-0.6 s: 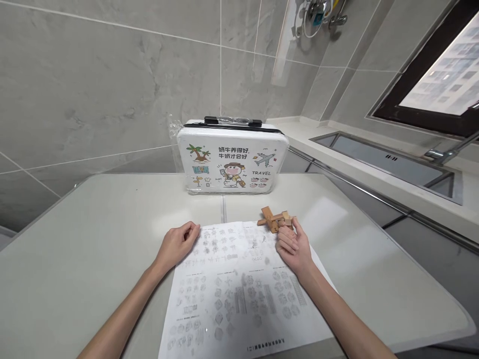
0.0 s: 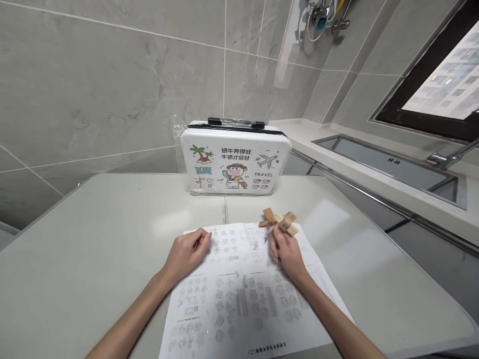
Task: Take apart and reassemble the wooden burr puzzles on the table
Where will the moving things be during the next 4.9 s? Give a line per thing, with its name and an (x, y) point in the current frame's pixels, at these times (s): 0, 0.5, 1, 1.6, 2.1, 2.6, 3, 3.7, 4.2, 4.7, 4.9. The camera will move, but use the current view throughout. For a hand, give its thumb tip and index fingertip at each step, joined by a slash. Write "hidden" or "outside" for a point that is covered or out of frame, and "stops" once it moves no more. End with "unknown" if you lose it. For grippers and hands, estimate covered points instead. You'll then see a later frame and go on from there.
light wooden notched puzzle block: (286, 224) (242, 266) (240, 265) (234, 255) (231, 251) (231, 252) (223, 241) (221, 251) (222, 257) (220, 264) (220, 264)
light wooden notched puzzle block: (286, 224) (242, 268) (240, 267) (237, 257) (235, 258) (234, 255) (233, 256) (233, 256) (232, 256) (228, 260) (227, 260)
light wooden puzzle block with dark mark: (286, 224) (242, 263) (241, 261) (237, 254) (241, 246) (241, 245) (237, 250) (245, 248) (238, 253) (235, 258) (233, 258)
left hand: (210, 235)/(204, 249) (246, 289)/(247, 246) (244, 291)/(246, 250) (244, 276)/(239, 242) (241, 270)/(237, 242) (237, 260)/(235, 249) (224, 247)/(221, 250) (221, 255)/(219, 260) (236, 273)/(230, 249) (242, 274)/(241, 246) (240, 271)/(237, 244)
right hand: (274, 229)/(268, 238) (244, 277)/(259, 282) (240, 276)/(242, 272) (243, 260)/(241, 260) (248, 253)/(247, 250) (248, 252)/(247, 250) (245, 258)/(246, 256) (252, 257)/(257, 258) (246, 262)/(248, 262) (243, 266)/(241, 269) (243, 264)/(242, 269)

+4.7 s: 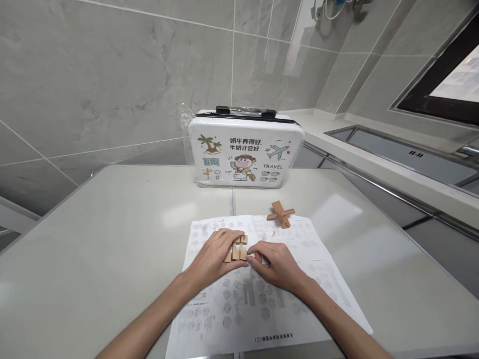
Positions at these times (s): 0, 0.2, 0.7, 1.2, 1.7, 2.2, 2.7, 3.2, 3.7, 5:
light wooden notched puzzle block: (228, 253) (228, 253) (202, 229) (200, 231) stops
light wooden notched puzzle block: (236, 249) (235, 249) (207, 224) (206, 227) (202, 228) stops
light wooden puzzle block with dark mark: (243, 247) (242, 247) (213, 221) (211, 225) stops
brown flat notched puzzle slat: (281, 214) (281, 214) (281, 214) (281, 214) (281, 214) (278, 213) (256, 249) (252, 256) (253, 253) (249, 250)
brown flat puzzle slat with closed slot: (281, 214) (281, 214) (281, 214) (281, 214) (281, 214) (278, 214) (253, 253) (248, 259) (247, 256) (244, 253)
brown flat notched puzzle slat: (281, 214) (281, 214) (281, 214) (281, 214) (281, 214) (278, 214) (254, 256) (248, 257) (246, 255) (245, 253)
left hand: (249, 264)/(248, 236) (247, 261)/(244, 234) (220, 231)/(212, 212) (216, 234)/(212, 215) (231, 245)/(235, 233) (238, 252)/(243, 249) (248, 276)/(243, 225) (252, 295)/(254, 239) (253, 291)/(253, 237) (251, 287)/(249, 234)
right hand: (250, 256)/(248, 259) (250, 254)/(249, 259) (253, 252)/(252, 261) (254, 251)/(254, 260) (270, 224)/(265, 234) (277, 220)/(280, 225) (264, 264)/(274, 276) (258, 268)/(267, 279) (258, 260)/(259, 270) (259, 258)/(267, 268)

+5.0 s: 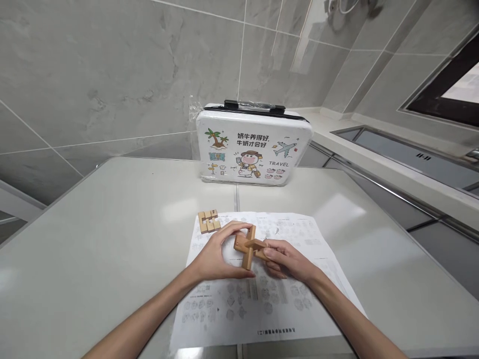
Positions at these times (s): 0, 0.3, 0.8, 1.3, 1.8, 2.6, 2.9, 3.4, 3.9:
brown flat notched puzzle slat: (254, 244) (254, 238) (244, 239) (239, 240) (239, 239) (232, 246) (232, 246) hidden hidden
brown flat puzzle slat with closed slot: (249, 247) (249, 245) (256, 225) (261, 220) (255, 230) (248, 249) (239, 239) (248, 261) (248, 256)
brown flat notched puzzle slat: (251, 247) (253, 246) (258, 230) (264, 222) (258, 232) (257, 250) (270, 239) (275, 224) (273, 226)
left hand: (256, 280)/(255, 229) (253, 272)/(254, 229) (251, 247)/(249, 246) (245, 240)/(238, 245) (242, 240)/(240, 236) (255, 278)/(250, 223) (246, 261)/(239, 215) (251, 290)/(260, 241) (254, 285)/(259, 244)
right hand: (264, 252)/(271, 263) (264, 247)/(272, 260) (268, 233)/(274, 248) (273, 227)/(279, 242) (268, 237)/(276, 250) (267, 245)/(280, 258) (280, 235)/(292, 250) (285, 225)/(293, 241) (283, 226)/(292, 242)

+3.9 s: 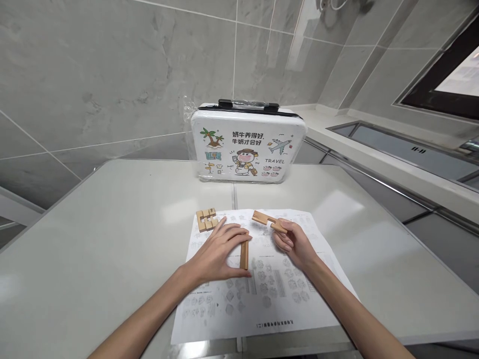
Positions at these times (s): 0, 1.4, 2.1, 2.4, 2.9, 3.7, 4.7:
brown flat puzzle slat with closed slot: (245, 252) (234, 240) (244, 241) hidden hidden hidden (219, 241)
brown flat notched puzzle slat: (269, 222) (255, 246) (249, 243) (247, 241) (243, 245) hidden (223, 253)
left hand: (252, 280)/(256, 240) (234, 251)/(241, 221) (247, 252)/(253, 230) (248, 252)/(253, 229) (237, 251)/(253, 235) (237, 252)/(246, 244) (252, 286)/(245, 291)
right hand: (279, 222)/(288, 237) (264, 238)/(275, 250) (254, 243)/(246, 233) (252, 245)/(245, 233) (255, 243)/(249, 236) stops

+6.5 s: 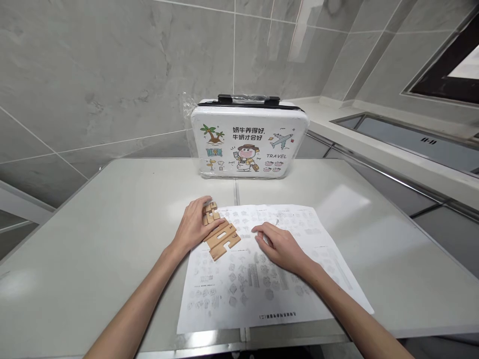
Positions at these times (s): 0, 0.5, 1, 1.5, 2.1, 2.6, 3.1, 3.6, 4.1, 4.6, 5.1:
light wooden notched puzzle block: (205, 216) (201, 214) (221, 226) (232, 229) (243, 232) (249, 223) (259, 232) (257, 233) (260, 235) (241, 212) (244, 214)
light wooden notched puzzle block: (210, 213) (207, 212) (228, 223) (261, 243) (251, 234) stops
light wooden puzzle block with dark mark: (215, 210) (212, 210) (236, 221) (267, 241) (256, 232) (266, 217) (259, 230) (258, 228) (259, 227) (239, 207) (242, 209)
left hand: (223, 219)/(213, 200) (219, 217)/(208, 198) (242, 235)/(232, 205) (275, 260)/(269, 229) (255, 254)/(247, 222) (258, 241)/(251, 212) (266, 250)/(259, 220) (267, 248)/(257, 219) (270, 252)/(260, 222) (254, 223)/(239, 202) (255, 226)/(242, 204)
right hand: (259, 236)/(253, 235) (260, 236)/(252, 235) (261, 230)/(256, 230) (273, 218)/(271, 220) (258, 239)/(261, 233) (268, 225)/(267, 221) (274, 235)/(263, 235) (262, 230)/(262, 230) (262, 230)/(264, 230) (254, 247)/(252, 235) (252, 245)/(252, 239)

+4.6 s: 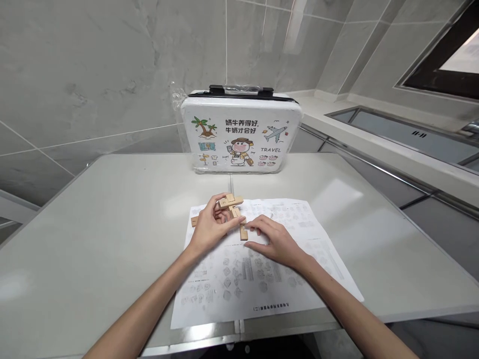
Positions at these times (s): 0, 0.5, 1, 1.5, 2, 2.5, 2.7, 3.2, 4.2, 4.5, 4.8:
light wooden notched puzzle block: (234, 207) (236, 210) (237, 210) (241, 215) (247, 223) (253, 232) (254, 234) (251, 227) (295, 199) stops
light wooden notched puzzle block: (244, 231) (244, 232) (252, 218) (255, 225) (259, 230) (257, 232) (255, 234) (252, 227) (295, 199) stops
light wooden puzzle block with dark mark: (231, 202) (235, 205) (237, 205) (240, 209) (246, 217) (254, 227) (256, 230) (250, 227) (295, 199) stops
left hand: (247, 218)/(232, 198) (248, 221)/(235, 199) (248, 224)/(237, 199) (251, 231)/(242, 203) (255, 241)/(247, 209) (259, 252)/(258, 218) (260, 254)/(261, 220) (259, 246)/(253, 214) (245, 222)/(243, 210) (229, 211)/(230, 206) (207, 201)/(207, 207)
right hand: (247, 242)/(245, 230) (245, 240)/(245, 235) (256, 228)/(257, 224) (258, 231)/(257, 222) (263, 235)/(248, 218) (260, 238)/(250, 222) (259, 241)/(250, 222) (257, 223)/(255, 233) (293, 197)/(295, 206) (294, 200)/(300, 205) (297, 199)/(300, 201)

